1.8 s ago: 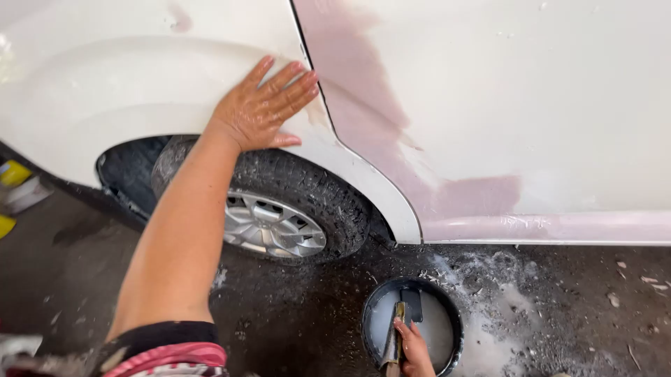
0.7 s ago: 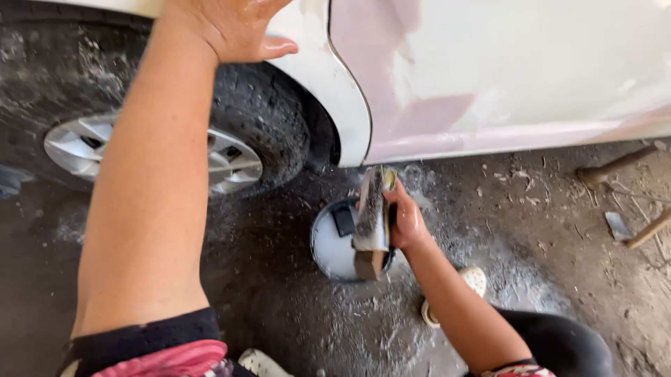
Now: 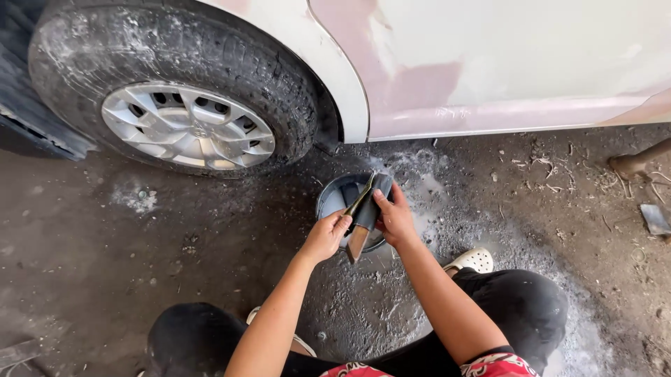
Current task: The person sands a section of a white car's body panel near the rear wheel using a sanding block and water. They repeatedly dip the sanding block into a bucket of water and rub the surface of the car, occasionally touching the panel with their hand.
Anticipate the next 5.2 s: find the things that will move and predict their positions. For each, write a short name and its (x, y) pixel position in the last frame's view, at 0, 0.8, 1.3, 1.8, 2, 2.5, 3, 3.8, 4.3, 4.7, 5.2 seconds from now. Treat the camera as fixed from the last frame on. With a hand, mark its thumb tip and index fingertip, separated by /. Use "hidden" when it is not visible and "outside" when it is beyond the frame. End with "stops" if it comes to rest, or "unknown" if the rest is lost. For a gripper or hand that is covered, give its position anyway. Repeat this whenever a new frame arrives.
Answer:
wooden sanding block wrapped in dark sandpaper: (368, 215) (383, 210) (370, 219) (363, 220) (362, 220) (361, 218) (359, 212) (365, 222) (370, 223) (374, 217) (364, 208)
worn dark sandpaper piece: (359, 201) (341, 191) (337, 204) (330, 196) (328, 194) (331, 200) (339, 204) (344, 209) (349, 207) (350, 214) (350, 199)
left hand: (349, 216)/(351, 213) (320, 197)/(325, 193) (348, 214)/(332, 183) (340, 200)/(319, 197) (339, 201)/(321, 197) (321, 195)/(332, 192) (331, 191)/(341, 194) (342, 193)/(351, 202) (343, 210)/(354, 202) (342, 206)/(348, 201) (352, 205)/(357, 200)
right hand: (376, 191)/(383, 177) (392, 186)/(378, 177) (377, 198)/(355, 185) (372, 203)/(351, 190) (367, 208)/(351, 193) (363, 214)/(345, 200) (361, 239)/(348, 209) (367, 233)/(354, 208) (372, 229)/(359, 204) (369, 221)/(364, 194) (362, 222)/(365, 191)

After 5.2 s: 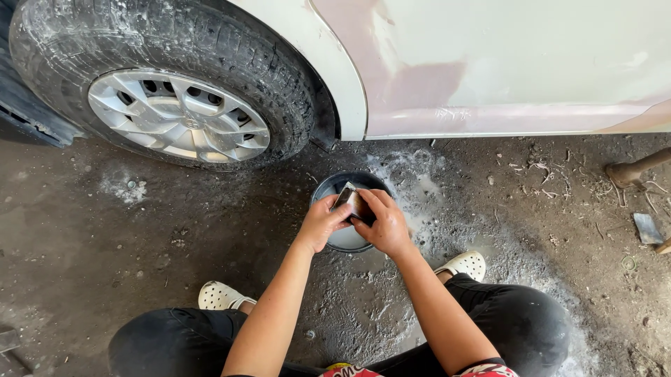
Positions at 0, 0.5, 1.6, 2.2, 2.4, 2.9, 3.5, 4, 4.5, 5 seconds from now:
wooden sanding block wrapped in dark sandpaper: (359, 207) (354, 209) (357, 225) (342, 200) (339, 201) (359, 231) (360, 265) (379, 137) (362, 40) outside
worn dark sandpaper piece: (345, 198) (345, 198) (354, 197) (335, 188) (332, 193) hidden hidden hidden hidden hidden
left hand: (346, 204)/(351, 198) (356, 207)/(350, 204) (345, 201)/(343, 189) (345, 205)/(340, 199) (343, 211)/(339, 212) (343, 217)/(342, 230) (360, 246)/(354, 250) (312, 217)/(306, 213) (284, 218)/(276, 213) (275, 226)/(268, 219)
right hand: (356, 221)/(360, 190) (352, 226)/(358, 190) (359, 230)/(353, 198) (353, 212)/(352, 187) (338, 227)/(350, 189) (351, 230)/(361, 228) (352, 260)/(356, 263) (377, 153)/(382, 119) (356, 56)/(352, 22) (343, 26)/outside

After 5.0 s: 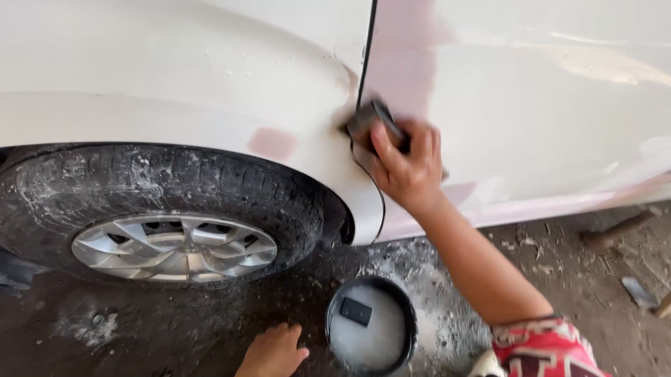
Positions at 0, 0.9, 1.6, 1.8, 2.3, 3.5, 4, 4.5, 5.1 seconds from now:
wooden sanding block wrapped in dark sandpaper: (382, 133) (367, 126) (383, 180) (376, 136) (382, 178) (372, 127) (377, 131) (375, 173) (378, 140)
left hand: (305, 349)/(291, 338) (306, 345)/(294, 335) (325, 327)/(314, 292) (321, 326)/(311, 296) (322, 169)/(328, 122) (309, 137)/(321, 89) (313, 148)/(332, 100) (312, 146)/(327, 96) (315, 147)/(330, 94)
right hand: (378, 157)/(375, 135) (365, 151)/(366, 127) (378, 186)/(378, 169) (375, 167)/(375, 143) (378, 185)/(377, 166) (358, 143)/(369, 120) (375, 160)/(375, 136) (371, 179)/(371, 161) (376, 163)/(375, 137)

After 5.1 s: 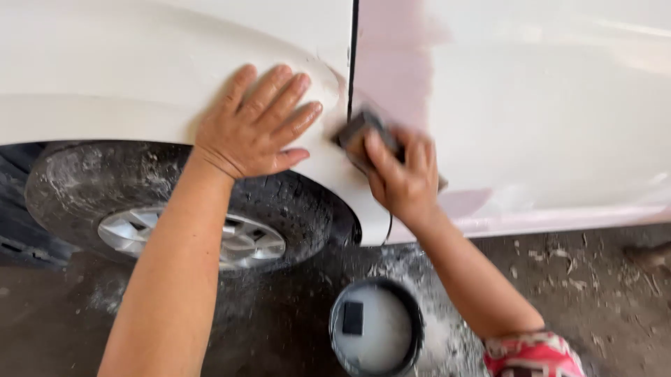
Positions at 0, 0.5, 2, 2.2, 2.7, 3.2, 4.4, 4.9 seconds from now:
wooden sanding block wrapped in dark sandpaper: (374, 145) (369, 138) (368, 161) (366, 149) (371, 180) (386, 172) (425, 187) (411, 173)
right hand: (373, 168)/(367, 143) (370, 169)/(364, 140) (368, 175)/(363, 156) (365, 166)/(364, 141) (371, 184)/(366, 165) (383, 182)/(382, 164) (417, 192)/(418, 179) (409, 182)/(413, 165)

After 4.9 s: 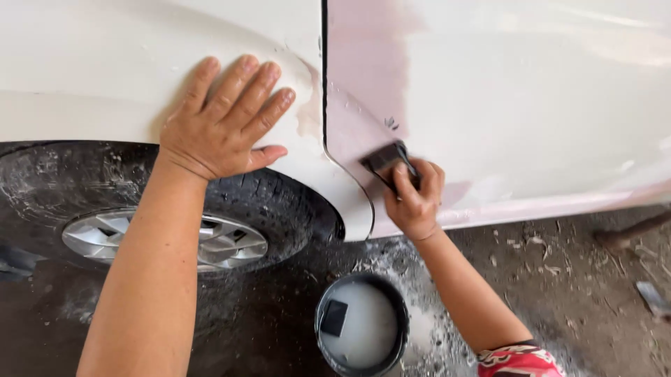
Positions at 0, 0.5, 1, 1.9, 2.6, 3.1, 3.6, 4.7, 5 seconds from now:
wooden sanding block wrapped in dark sandpaper: (395, 169) (374, 137) (366, 142) (396, 168) (372, 121) (369, 135) (359, 163) (326, 127) (346, 166)
left hand: (282, 147)/(288, 87) (281, 146)/(285, 88) (282, 145)/(287, 83) (280, 138)/(285, 76) (282, 138)/(283, 78) (279, 138)/(279, 75) (278, 138)/(277, 75) (275, 138)/(274, 70) (272, 138)/(271, 69)
right hand: (393, 178)/(397, 161) (381, 165)/(378, 142) (368, 159)/(365, 137) (394, 176)/(391, 156) (381, 151)/(375, 126) (373, 154)/(365, 131) (362, 172)/(354, 152) (334, 152)/(325, 124) (349, 176)/(337, 157)

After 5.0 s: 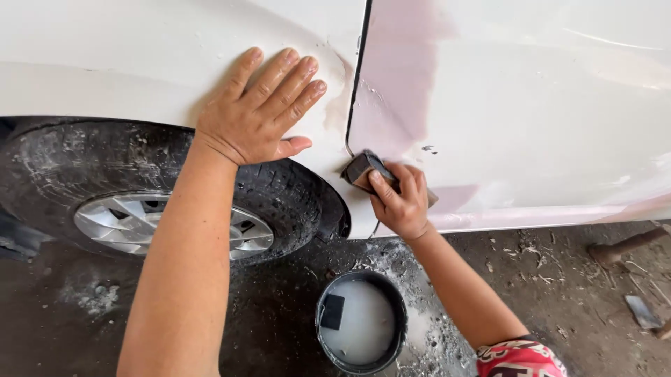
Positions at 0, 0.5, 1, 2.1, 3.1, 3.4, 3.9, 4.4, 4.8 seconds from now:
wooden sanding block wrapped in dark sandpaper: (375, 176) (367, 160) (373, 125) (392, 177) (391, 186) (379, 161) (395, 184) (406, 183) (414, 185)
right hand: (375, 185)/(371, 167) (369, 172)/(369, 151) (374, 149)/(377, 122) (385, 177)/(389, 163) (387, 192)/(386, 182) (376, 169)/(376, 154) (392, 185)/(390, 173) (403, 187)/(402, 175) (408, 191)/(411, 176)

